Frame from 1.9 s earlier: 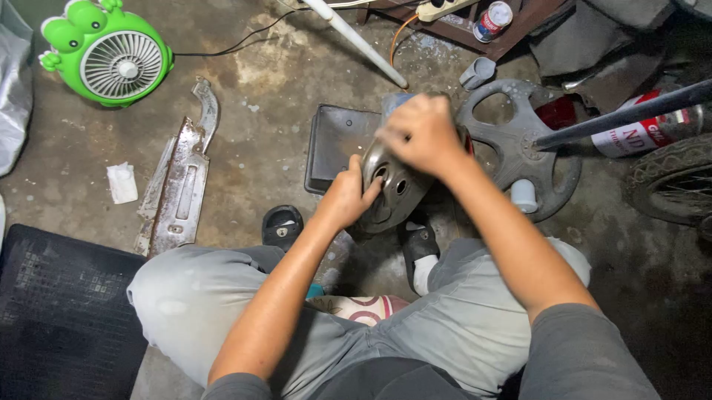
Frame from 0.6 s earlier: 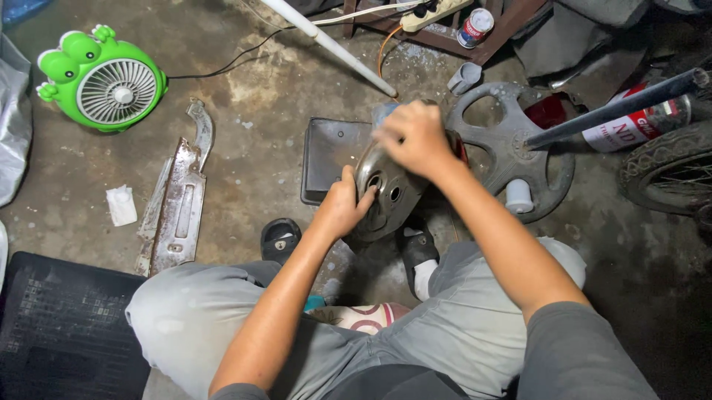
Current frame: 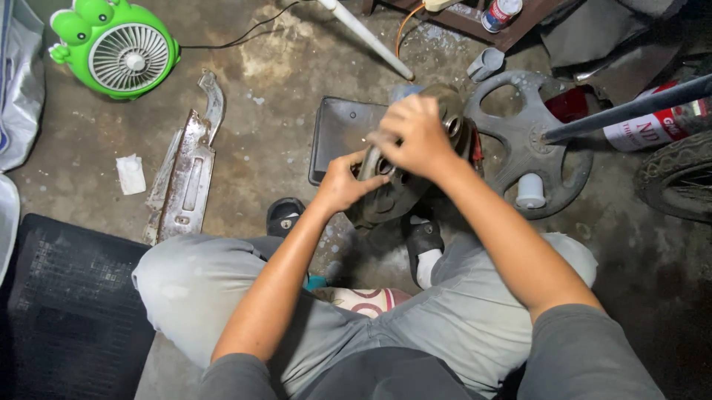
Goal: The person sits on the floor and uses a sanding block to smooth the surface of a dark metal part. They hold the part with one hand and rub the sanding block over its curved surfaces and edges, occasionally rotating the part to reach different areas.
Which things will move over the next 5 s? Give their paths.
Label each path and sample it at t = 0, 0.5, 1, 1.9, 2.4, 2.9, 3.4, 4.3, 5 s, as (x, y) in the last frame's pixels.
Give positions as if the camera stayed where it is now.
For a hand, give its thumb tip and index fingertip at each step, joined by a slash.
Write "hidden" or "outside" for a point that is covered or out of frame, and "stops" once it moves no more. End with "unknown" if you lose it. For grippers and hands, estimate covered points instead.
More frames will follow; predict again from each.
small dark sanding block: hidden hidden hidden hidden (433, 119) (455, 110) (425, 111) (428, 108) (385, 144)
left hand: (388, 180)/(376, 156) (387, 174)/(372, 148) (390, 178)/(376, 153) (389, 179)/(374, 150) (390, 186)/(382, 153) (376, 187)/(370, 139) (372, 178)/(368, 145) (368, 177)/(366, 147) (367, 173)/(362, 143)
right hand: (374, 139)/(389, 138) (373, 124)/(391, 124) (381, 124)/(393, 130) (375, 142)/(388, 143) (429, 108)/(435, 117) (450, 107)/(451, 108) (407, 113)/(413, 104) (419, 113)/(420, 106) (374, 148)/(375, 137)

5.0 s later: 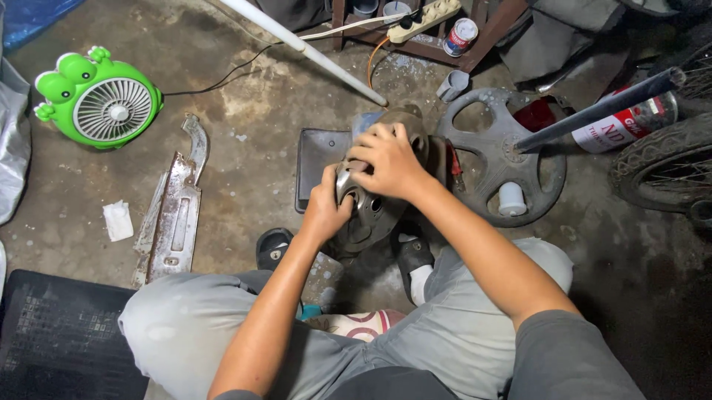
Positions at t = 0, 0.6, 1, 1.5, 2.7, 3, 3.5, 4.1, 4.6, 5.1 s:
dark metal tank-shaped part: (380, 200) (381, 187) (380, 193) (381, 179) (385, 185) (383, 178) (389, 184) (387, 174) (385, 175) (387, 182)
small dark sanding block: (363, 167) (391, 131) (370, 158) (376, 128) (366, 154) (373, 133) (368, 161) (376, 121) (367, 137) (356, 163)
left hand: (349, 196)/(341, 168) (347, 200)/(340, 172) (348, 195)/(339, 170) (349, 191)/(340, 170) (358, 190)/(344, 169) (361, 184)/(347, 161) (369, 178)/(357, 152) (367, 180)/(356, 156) (365, 180)/(355, 159) (366, 176)/(360, 164)
right hand: (352, 172)/(352, 161) (381, 133)/(380, 126) (364, 170)/(358, 151) (384, 130)/(368, 129) (377, 151)/(357, 147) (385, 131)/(365, 131) (380, 159)/(360, 156) (384, 116)/(367, 121) (370, 131)/(357, 136) (364, 159)/(345, 159)

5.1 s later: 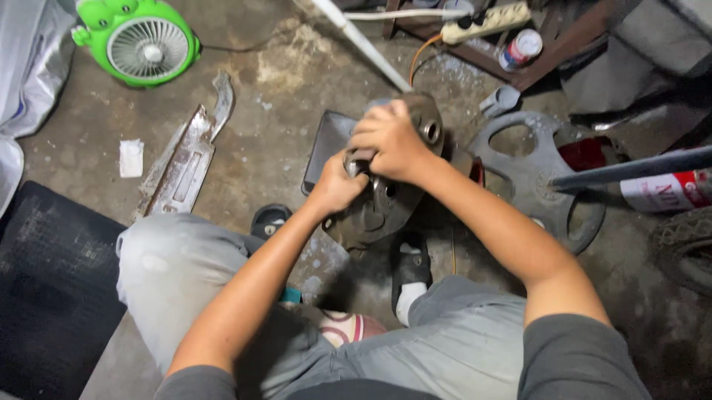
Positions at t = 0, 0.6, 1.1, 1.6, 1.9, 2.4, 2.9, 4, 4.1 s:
small dark sanding block: (360, 157) (376, 130) (386, 120) (356, 154) (382, 126) (359, 148) (349, 164) (391, 113) (386, 121)
left hand: (368, 173)/(366, 159) (358, 176)/(362, 164) (363, 176)/(360, 166) (361, 176)/(359, 164) (366, 175)/(362, 165) (360, 174)/(358, 166) (353, 175)/(353, 170) (359, 176)/(362, 166) (360, 175)/(363, 166)
right hand: (369, 154)/(349, 150) (382, 119)/(364, 128) (381, 114)/(381, 116) (357, 147)/(349, 145) (373, 119)/(375, 118) (364, 147)/(351, 141) (363, 160)/(340, 155) (398, 106)/(380, 108) (385, 117)/(374, 120)

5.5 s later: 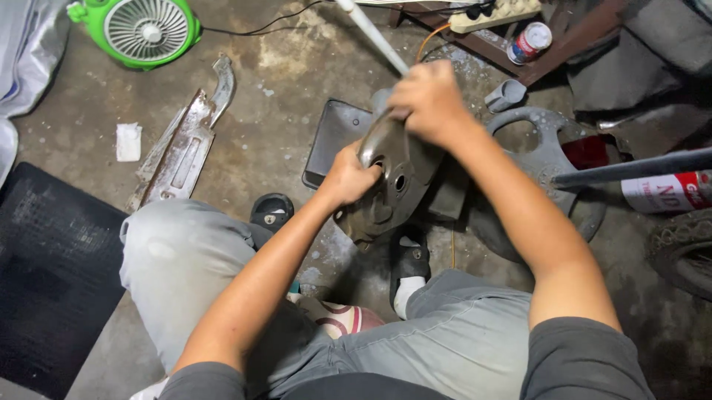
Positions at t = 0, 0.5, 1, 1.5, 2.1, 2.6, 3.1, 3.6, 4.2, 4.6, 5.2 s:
dark metal tank-shaped part: (398, 169) (400, 163) (396, 174) (396, 172) (396, 170) (396, 169) (395, 168) (396, 171) (395, 176) (398, 171) (393, 183)
small dark sanding block: (398, 114) (409, 106) (373, 143) (385, 133) (393, 122) (388, 118) (393, 120) (386, 133) (384, 140) (389, 126) (373, 155)
right hand: (394, 101)/(388, 110) (411, 101)/(396, 98) (376, 131)/(370, 133) (389, 136)/(378, 128) (393, 128)/(385, 122) (395, 123)/(380, 118) (396, 124)/(385, 117) (388, 138)/(377, 130) (389, 141)/(377, 131) (393, 128)/(385, 121) (382, 156)/(369, 147)

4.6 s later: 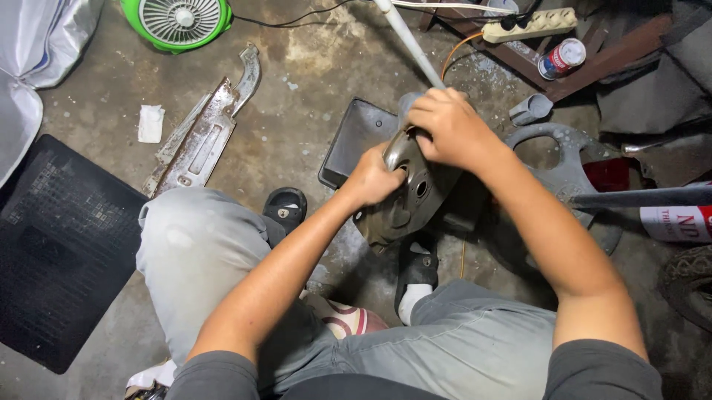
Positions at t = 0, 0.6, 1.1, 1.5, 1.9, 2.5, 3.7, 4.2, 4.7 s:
dark metal tank-shaped part: (419, 178) (413, 189) (416, 180) (412, 190) (417, 174) (418, 173) (418, 174) (415, 174) (413, 178)
small dark sanding block: (417, 132) (398, 159) (411, 141) (396, 161) (436, 124) (434, 119) (421, 124) (416, 124) (399, 141)
right hand: (420, 135)/(414, 127) (406, 161)/(395, 151) (412, 145)/(403, 132) (403, 166)/(392, 156) (435, 126)/(424, 119) (432, 122)/(419, 115) (418, 129)/(414, 119) (420, 127)/(409, 120) (409, 145)/(394, 137)

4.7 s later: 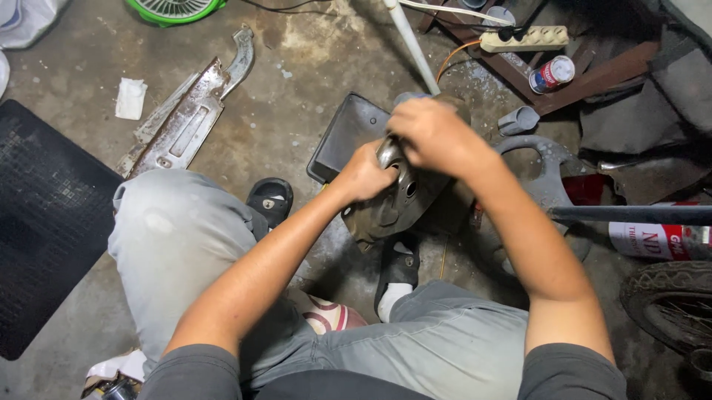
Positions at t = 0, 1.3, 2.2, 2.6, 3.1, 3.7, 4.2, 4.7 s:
small dark sanding block: (399, 139) (409, 135) (403, 139) (390, 157) (392, 152) (384, 164) (397, 151) (412, 132)
right hand: (409, 144)/(395, 134) (417, 138)/(406, 126) (410, 141)/(398, 128) (401, 160)/(386, 146) (402, 158)/(385, 138) (389, 156)/(379, 153) (410, 157)/(390, 136) (421, 140)/(407, 123)

